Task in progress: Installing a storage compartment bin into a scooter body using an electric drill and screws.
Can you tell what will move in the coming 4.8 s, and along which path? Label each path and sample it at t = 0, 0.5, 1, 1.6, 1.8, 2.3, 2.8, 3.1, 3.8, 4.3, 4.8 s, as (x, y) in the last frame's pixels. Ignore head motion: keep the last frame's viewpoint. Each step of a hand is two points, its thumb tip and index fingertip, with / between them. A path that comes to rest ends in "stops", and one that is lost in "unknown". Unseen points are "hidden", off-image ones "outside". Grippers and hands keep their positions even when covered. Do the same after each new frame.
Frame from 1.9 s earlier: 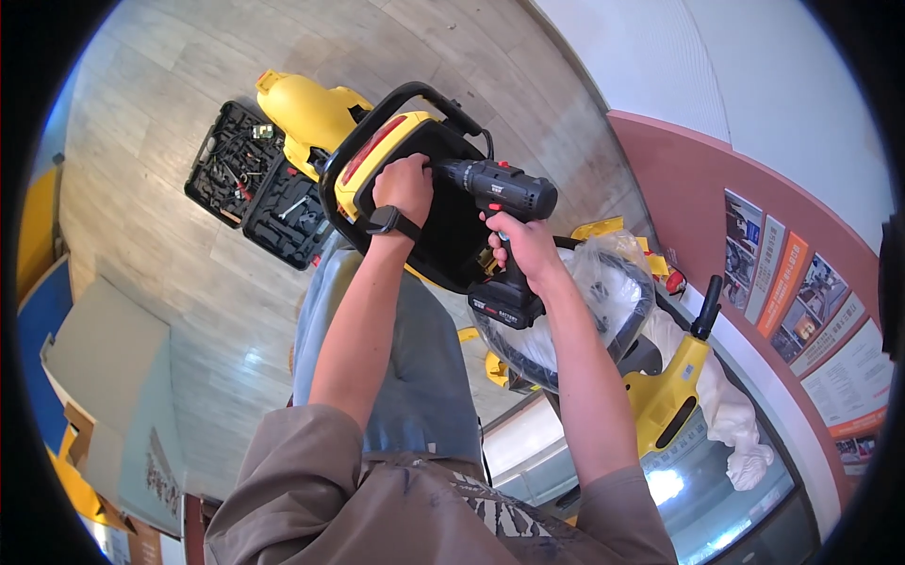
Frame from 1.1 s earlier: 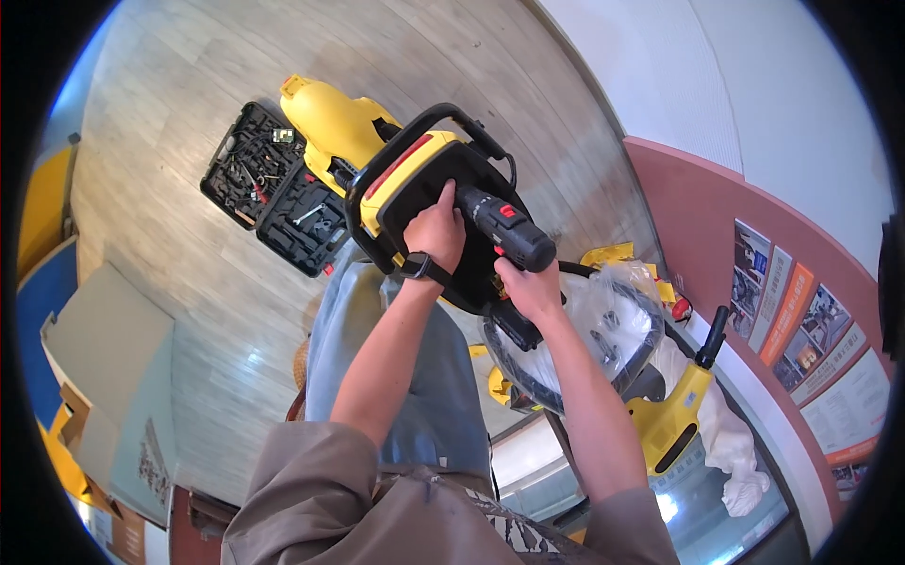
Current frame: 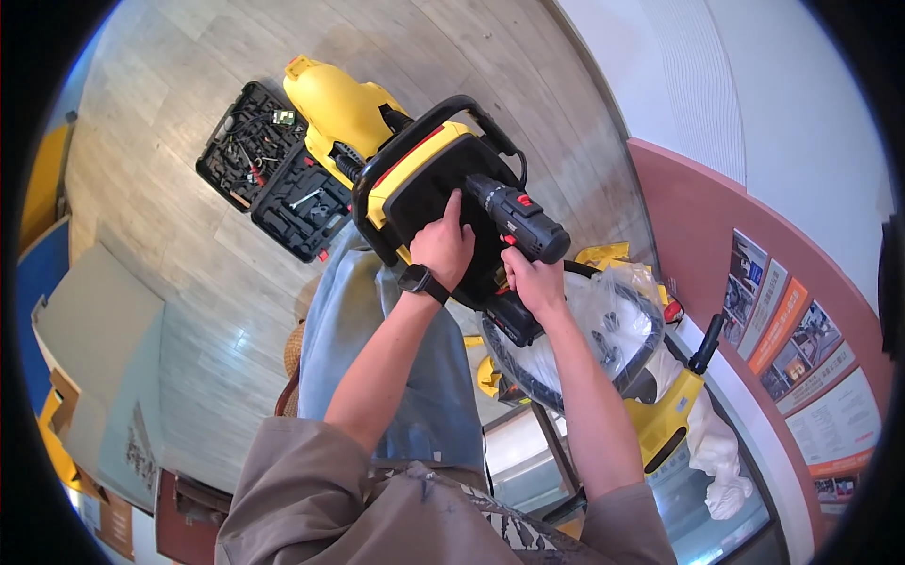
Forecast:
black cordless drill: (519, 233) (518, 234) (518, 235) (520, 228) (522, 231) (521, 228) (519, 222) (529, 220) (522, 203) (530, 207) (527, 209)
left hand: (467, 228)/(457, 194) (475, 216)/(459, 175) (477, 216)/(458, 178) (465, 225)/(459, 188) (463, 225)/(457, 185) (466, 225)/(458, 195) (442, 246)/(436, 245) (455, 249)/(449, 248) (452, 240)/(445, 242) stops
right hand: (506, 253)/(505, 250) (505, 255)/(505, 250) (505, 257)/(505, 247) (504, 248)/(504, 248) (508, 249)/(504, 242) (508, 250)/(504, 246) (507, 243)/(513, 232) (513, 244)/(517, 231) (510, 230)/(515, 215) (517, 237)/(521, 222) (513, 239)/(517, 225)

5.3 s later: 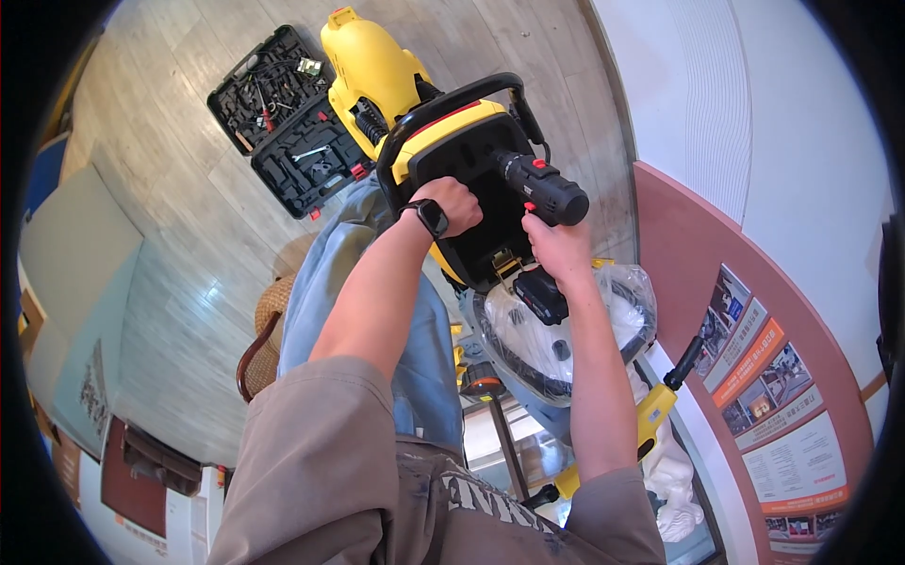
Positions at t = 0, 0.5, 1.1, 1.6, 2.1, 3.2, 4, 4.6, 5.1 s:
black cordless drill: (544, 196) (544, 194) (543, 189) (541, 189) (532, 179) (520, 466) (502, 493) (496, 507) (488, 510)
small metal screw: hidden hidden hidden hidden hidden hidden (577, 424) (583, 452) (559, 474)
left hand: (463, 215)/(455, 215) (462, 215)/(454, 216) (463, 214)/(455, 215) (462, 216)/(455, 217) (461, 214)/(453, 215) (454, 249)/(467, 251) (571, 421)/(578, 422) (578, 446)/(587, 451) (563, 469)/(564, 473)
right hand: (526, 220)/(530, 210) (526, 219)/(530, 208) (526, 215)/(532, 204) (525, 214)/(531, 203) (523, 207)/(532, 199) (489, 481)/(515, 470) (492, 493)/(519, 483) (489, 505)/(516, 499) (481, 508)/(507, 503)

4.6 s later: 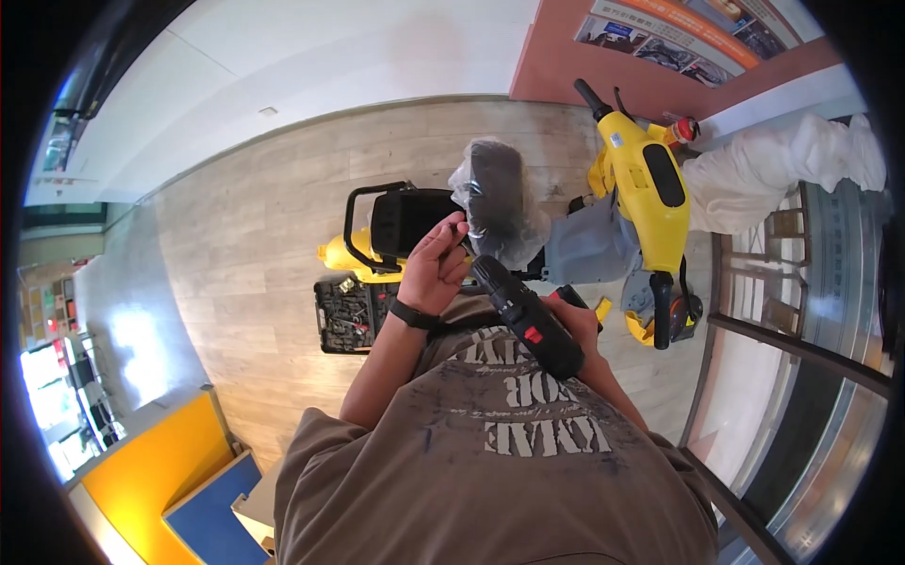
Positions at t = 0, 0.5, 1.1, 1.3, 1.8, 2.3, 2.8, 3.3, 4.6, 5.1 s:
black cordless drill: (534, 322) (532, 330) (512, 327) (489, 316) (462, 285) (452, 256) (467, 264) (484, 264) (487, 254) (487, 251)
small metal screw: (464, 225) (459, 246) (444, 255) (440, 261) (457, 256) hidden hidden hidden hidden hidden
left hand: (444, 227)/(455, 222) (441, 241)/(455, 243) (433, 255)/(447, 252) (432, 258)/(442, 258) (452, 253)/(461, 256) (467, 243)/(471, 250) (475, 259)/(476, 263) (481, 262)/(481, 264) (483, 256)/(478, 255) (480, 255)/(479, 253)
right hand: (531, 326)/(533, 300) (527, 334)/(532, 309) (508, 344)/(514, 308) (494, 336)/(496, 304) (464, 301)/(473, 282) (443, 268)/(458, 261) (458, 278)/(469, 274) (468, 272)/(469, 290) (471, 264)/(475, 266) (473, 259)/(477, 264)

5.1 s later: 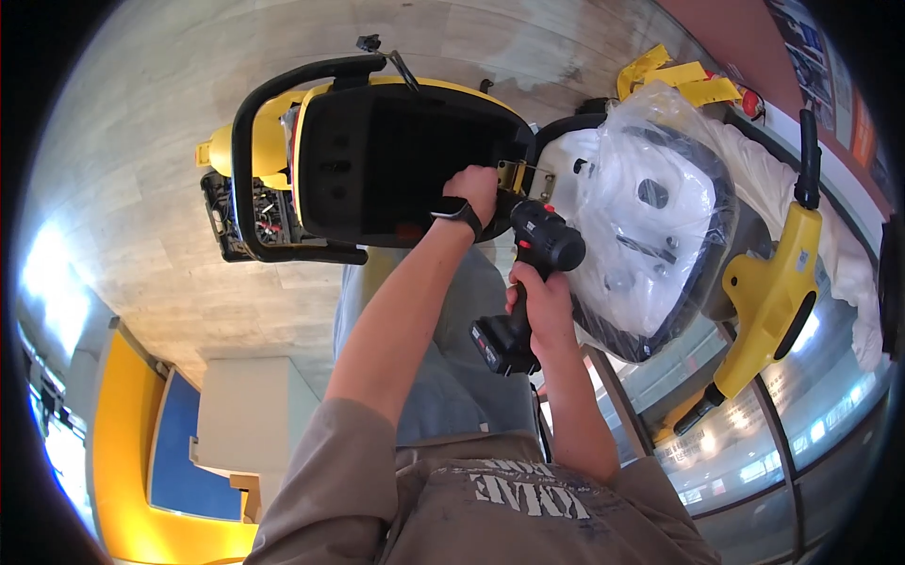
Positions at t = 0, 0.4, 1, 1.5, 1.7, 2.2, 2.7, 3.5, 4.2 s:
left hand: (488, 192)/(485, 185) (470, 184)/(468, 172) (483, 193)/(483, 180) (489, 202)/(497, 190) (490, 202)/(499, 191) (485, 196)/(495, 190) (487, 192)/(498, 189) (489, 196)/(496, 188) (483, 195)/(484, 179)

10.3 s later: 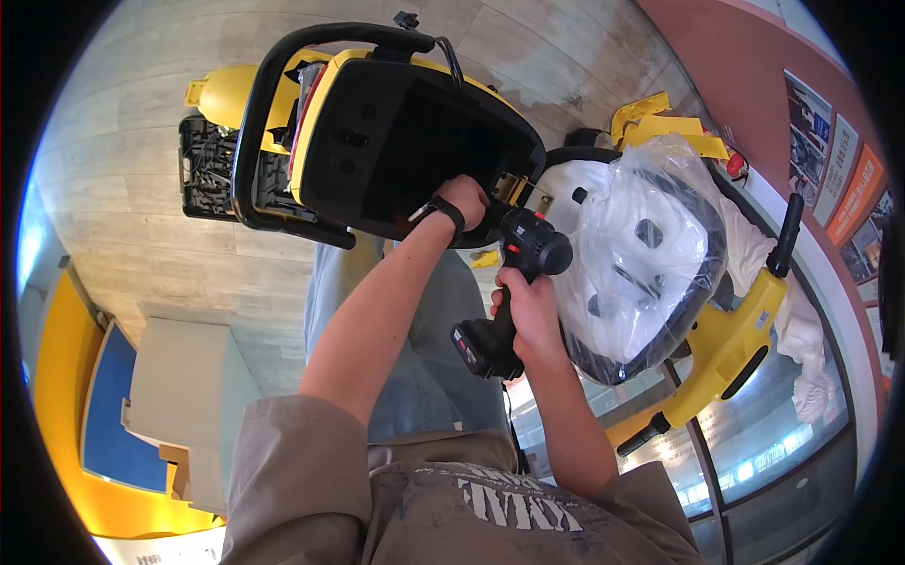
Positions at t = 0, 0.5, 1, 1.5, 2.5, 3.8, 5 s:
left hand: (472, 207)/(486, 203) (446, 221)/(443, 218) (444, 209)/(434, 212) (448, 202)/(439, 205) (473, 200)/(488, 194) (446, 197)/(433, 205) (446, 188)/(437, 193)
right hand: (501, 272)/(502, 277) (505, 269)/(507, 273) (506, 267)/(507, 262) (510, 264)/(512, 261) (505, 270)/(506, 263) (508, 263)/(509, 259) (511, 254)/(513, 252)

